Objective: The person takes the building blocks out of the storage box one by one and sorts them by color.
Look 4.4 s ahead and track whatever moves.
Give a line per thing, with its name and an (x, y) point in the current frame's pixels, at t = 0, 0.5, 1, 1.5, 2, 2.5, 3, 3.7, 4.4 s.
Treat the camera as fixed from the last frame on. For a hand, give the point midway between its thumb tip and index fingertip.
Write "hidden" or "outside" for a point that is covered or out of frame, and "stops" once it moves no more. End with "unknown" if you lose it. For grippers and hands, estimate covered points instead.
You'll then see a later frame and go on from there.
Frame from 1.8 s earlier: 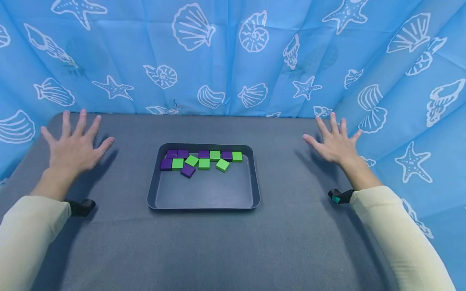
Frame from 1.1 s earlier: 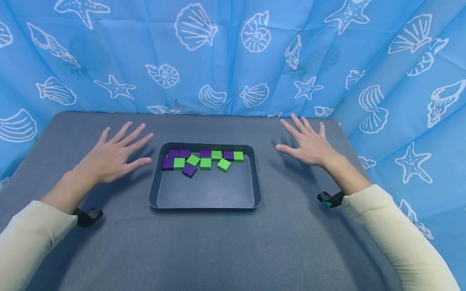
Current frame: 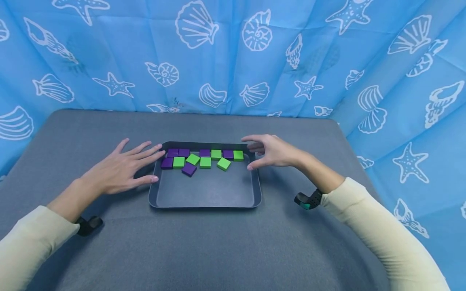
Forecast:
green square block: (238, 154) (238, 154) (238, 154) (233, 157) (230, 158) (230, 160) (228, 157) (245, 148) (268, 150)
right hand: (249, 154) (243, 151) (240, 154) (238, 156) (238, 157) (235, 158) (235, 155) (253, 146) (276, 149)

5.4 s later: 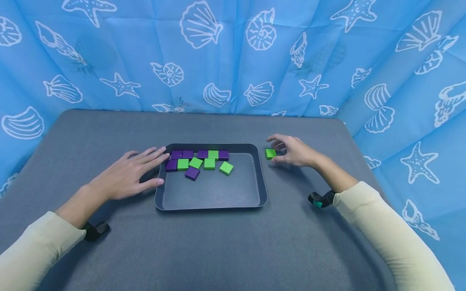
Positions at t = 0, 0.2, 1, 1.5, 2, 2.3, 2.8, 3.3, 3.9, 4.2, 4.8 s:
green square block: (226, 168) (226, 168) (226, 168) (226, 168) (225, 168) (224, 168) (229, 165) (259, 146) (284, 148) (286, 154) (286, 153)
right hand: (275, 151) (271, 146) (241, 157) (232, 167) (229, 166) (228, 166) (234, 162) (264, 144) (289, 145) (291, 152) (291, 152)

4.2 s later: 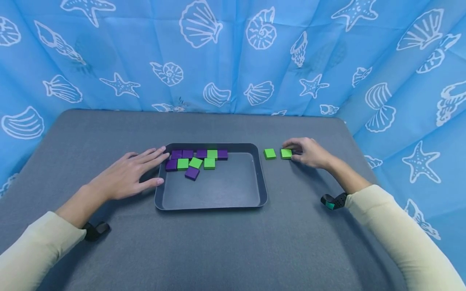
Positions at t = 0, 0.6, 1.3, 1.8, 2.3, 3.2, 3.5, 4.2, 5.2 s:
purple square block: (222, 154) (222, 154) (222, 154) (222, 154) (222, 154) (222, 154) (221, 157) (220, 160) (240, 155)
right hand: (292, 152) (291, 152) (283, 146) (261, 140) (240, 149) (229, 157) (227, 156) (224, 158) (245, 154)

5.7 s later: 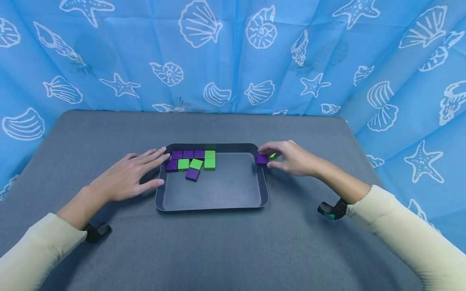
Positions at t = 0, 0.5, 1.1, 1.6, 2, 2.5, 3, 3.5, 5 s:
purple square block: (262, 160) (276, 172) (277, 178) stops
right hand: (267, 159) (281, 172) (283, 178) (280, 168) (262, 148) (231, 160) (221, 165) (217, 167) (212, 168)

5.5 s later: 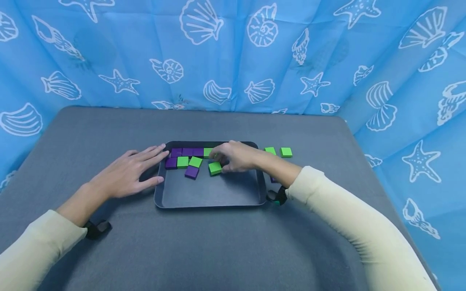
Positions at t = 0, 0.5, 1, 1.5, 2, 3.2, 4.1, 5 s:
green square block: (215, 168) (241, 159) (273, 149) (294, 147) (302, 151) stops
right hand: (220, 164) (246, 156) (279, 146) (301, 146) (309, 151) (300, 152) (245, 145) (218, 157)

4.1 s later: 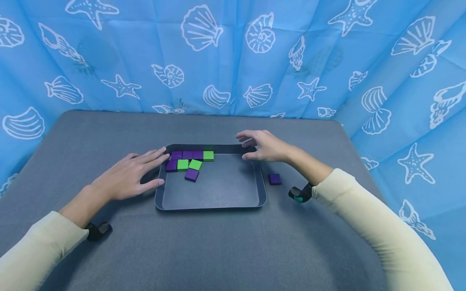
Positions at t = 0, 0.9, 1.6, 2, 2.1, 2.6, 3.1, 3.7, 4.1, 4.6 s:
green square block: (208, 155) (208, 155) (205, 158) (205, 158) (205, 158) (205, 158) (205, 159) (224, 162) (250, 154) (273, 154)
right hand: (244, 148) (217, 160) (212, 159) (212, 159) (212, 158) (211, 157) (212, 157) (231, 161) (257, 154) (281, 154)

